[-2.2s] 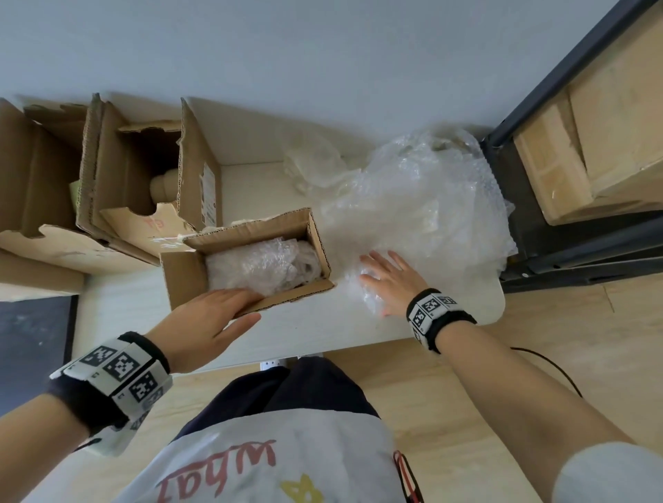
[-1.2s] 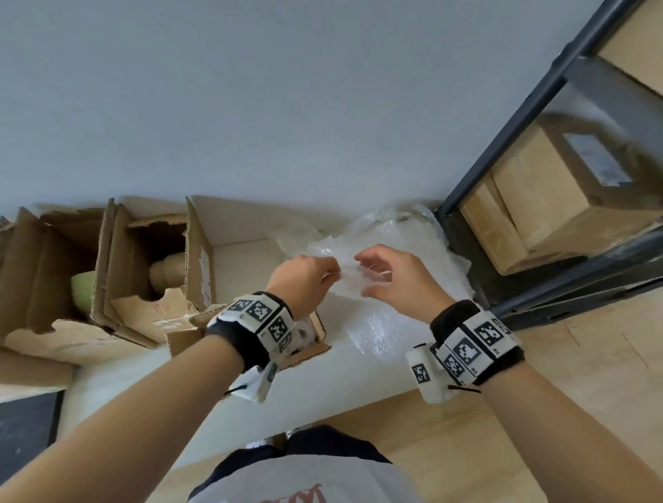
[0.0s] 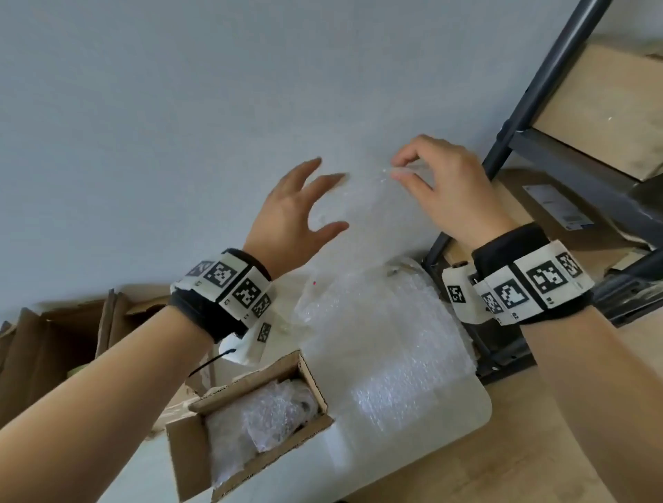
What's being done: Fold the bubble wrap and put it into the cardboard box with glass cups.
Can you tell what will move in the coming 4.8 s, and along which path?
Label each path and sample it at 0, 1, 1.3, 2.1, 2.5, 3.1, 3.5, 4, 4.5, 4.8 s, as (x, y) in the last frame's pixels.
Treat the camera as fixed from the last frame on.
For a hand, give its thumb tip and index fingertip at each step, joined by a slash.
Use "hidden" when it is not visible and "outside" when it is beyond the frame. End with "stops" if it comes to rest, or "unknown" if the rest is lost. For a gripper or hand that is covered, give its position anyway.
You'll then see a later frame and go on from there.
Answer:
large bubble wrap sheet: (368, 244) (284, 291) (264, 294) (236, 334) (239, 365) (254, 414) (256, 408) (265, 414) (270, 412) (264, 414)
left hand: (344, 220)/(342, 179) (201, 302)/(222, 297) (211, 324)/(222, 311) (173, 337)/(172, 321) (153, 355)/(142, 343) (202, 435)/(209, 411) (207, 425)/(215, 409) (242, 445)/(247, 409) (238, 434)/(244, 404) (231, 454)/(241, 444)
right hand: (395, 169)/(399, 166) (295, 224)/(288, 233) (311, 236)/(299, 246) (296, 325)/(294, 305) (288, 309)/(300, 282) (308, 383)/(302, 384) (299, 391)/(289, 365) (302, 407)/(296, 379) (291, 384)/(287, 379) (313, 372)/(296, 392)

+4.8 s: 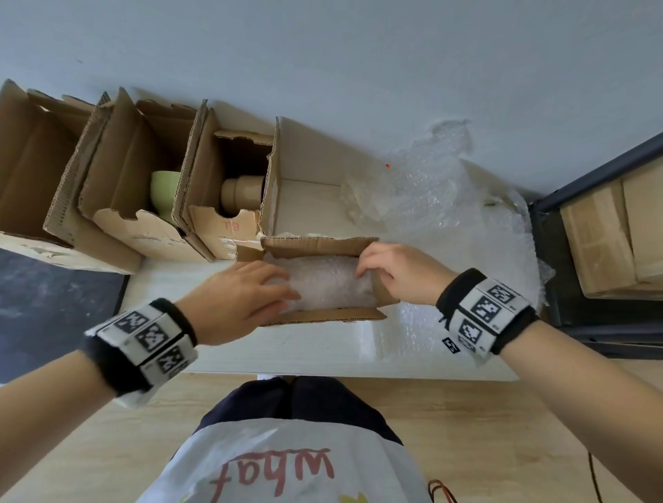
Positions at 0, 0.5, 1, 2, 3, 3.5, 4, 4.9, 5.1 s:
left hand: (290, 302)/(295, 298) (298, 315)/(296, 320) (271, 320)/(276, 315) (283, 321)/(275, 328) (210, 303)/(225, 264) (269, 333)/(277, 286) (267, 298)/(271, 265) (268, 301)/(273, 249) (275, 296)/(282, 262)
right hand: (381, 266)/(356, 277) (366, 302)/(355, 314) (374, 304)/(360, 299) (389, 304)/(351, 306) (424, 292)/(411, 257) (389, 322)/(369, 282) (372, 301)/(367, 277) (372, 304)/(369, 255) (374, 304)/(366, 269)

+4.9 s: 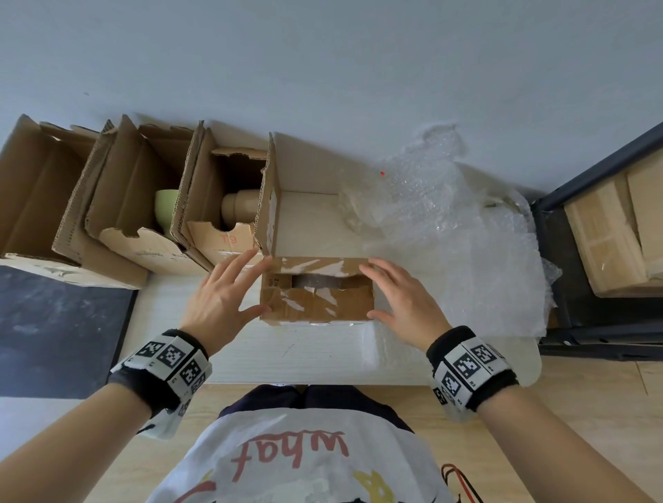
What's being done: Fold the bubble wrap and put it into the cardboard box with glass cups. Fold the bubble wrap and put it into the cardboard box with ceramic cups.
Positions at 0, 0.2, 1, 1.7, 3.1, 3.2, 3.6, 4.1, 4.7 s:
small cardboard box with torn tape marks: (317, 289) (316, 290) (312, 288) (49, 336) (45, 300) stops
cardboard box holding a tan mug: (233, 202) (233, 202) (233, 202) (233, 202) (233, 202) (233, 202) (237, 198) (257, 229) (248, 255)
tan ceramic mug: (241, 206) (241, 206) (241, 206) (241, 206) (241, 206) (241, 206) (240, 207) (262, 237) (265, 258)
left hand: (264, 311)/(267, 260) (271, 306)/(277, 272) (256, 300)/(266, 271) (5, 389)/outside outside outside (199, 251)/(218, 208) (220, 292)/(230, 287) (242, 337)/(252, 308)
right hand: (368, 311)/(362, 262) (369, 311)/(361, 276) (350, 324)/(343, 263) (93, 367)/(82, 306) (104, 317)/(72, 293) (146, 284)/(110, 267) (282, 229)/(266, 228) (281, 268)/(272, 267) (292, 229)/(299, 190)

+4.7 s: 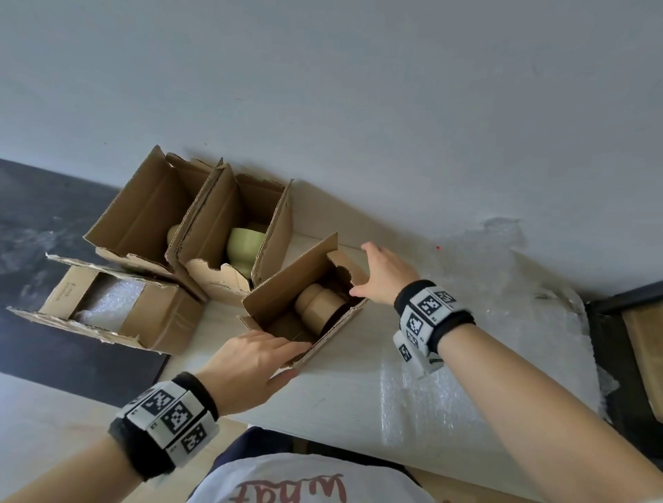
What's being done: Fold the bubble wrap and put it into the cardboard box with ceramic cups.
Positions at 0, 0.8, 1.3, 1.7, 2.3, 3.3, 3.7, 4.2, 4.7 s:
cardboard box holding a tan mug: (308, 303) (343, 335) (352, 340) (350, 346) stops
tan ceramic mug: (320, 308) (351, 343) (364, 345) (359, 343) (353, 343) (345, 346) stops
crumpled bubble wrap sheet: (477, 261) (477, 261) (477, 261) (477, 261) (477, 261) (477, 261) (461, 271) (531, 238) (472, 219)
left hand: (295, 385)/(309, 358) (289, 363)/(292, 360) (307, 374)/(293, 307) (308, 376)/(297, 302) (312, 369)/(300, 310) (317, 367)/(303, 332) (318, 355)/(292, 332) (329, 341)/(335, 288) (433, 257)/(428, 255)
right hand: (352, 287)/(363, 251) (421, 353)/(421, 311) (430, 375)/(420, 347) (380, 371)/(376, 347) (340, 350)/(380, 332) (463, 329)/(480, 276) (464, 300)/(473, 292) (575, 249)/(567, 260) (486, 272)/(511, 243)

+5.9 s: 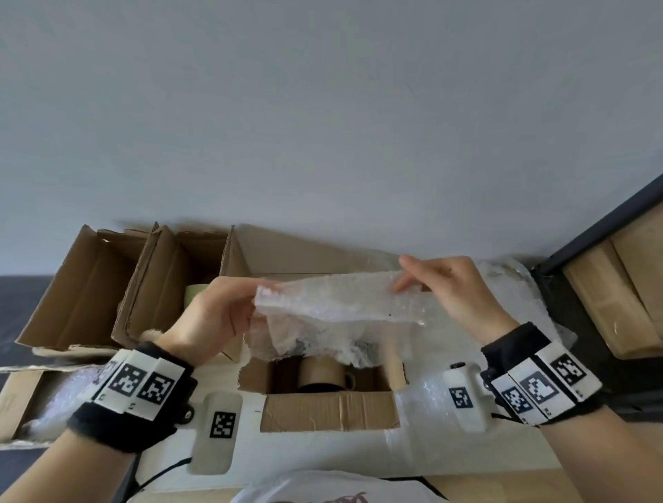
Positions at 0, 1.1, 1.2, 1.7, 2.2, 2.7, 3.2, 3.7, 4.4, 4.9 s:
crumpled bubble wrap sheet: (337, 314) (320, 304) (321, 316) (279, 343) (280, 365) (287, 370) stops
rectangular bubble wrap sheet: hidden hidden hidden hidden hidden hidden hidden (487, 325) (501, 335) (503, 310)
left hand: (270, 283)/(292, 297) (327, 349)/(334, 307) (306, 357)/(318, 317) (271, 404)/(245, 339) (272, 400)/(256, 344) (272, 400)/(255, 345) (273, 405)/(254, 347) (297, 393)/(276, 353) (296, 407)/(266, 345) (305, 388)/(288, 335)
right hand: (405, 259)/(391, 287) (341, 284)/(328, 287) (338, 300)/(332, 289) (302, 344)/(297, 348) (291, 347)/(291, 347) (288, 371)/(285, 361) (295, 374)/(293, 369) (438, 330)/(436, 315) (469, 365)/(473, 362) (518, 321)/(511, 327)

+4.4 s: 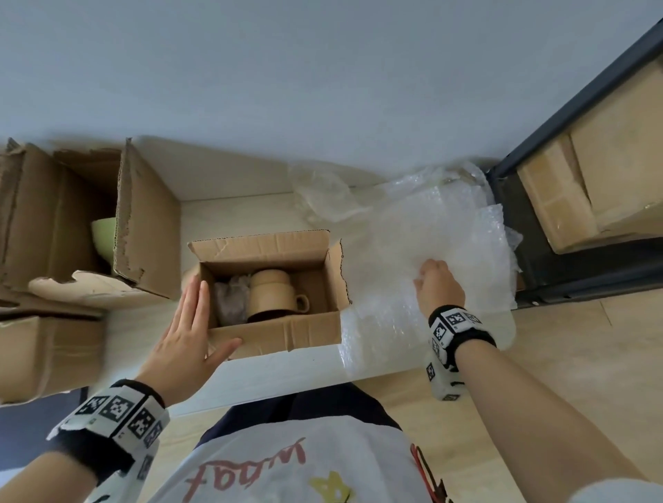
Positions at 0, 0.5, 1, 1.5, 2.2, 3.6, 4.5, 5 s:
rectangular bubble wrap sheet: (451, 244) (452, 217) (353, 176) (240, 165) (233, 247) (278, 289) (304, 283) (297, 276)
left hand: (239, 339)/(196, 281) (241, 321)/(219, 268) (377, 274)/(327, 148) (197, 161)/(229, 152) (167, 216)/(177, 215) (217, 264)/(233, 257) (231, 339)/(212, 285) (234, 341)/(213, 289)
right hand: (419, 276)/(423, 272) (467, 228)/(459, 234) (371, 158)/(358, 161) (351, 161)/(349, 155) (314, 206)/(310, 201) (335, 215)/(301, 227) (341, 303)/(322, 293) (286, 291)/(293, 284)

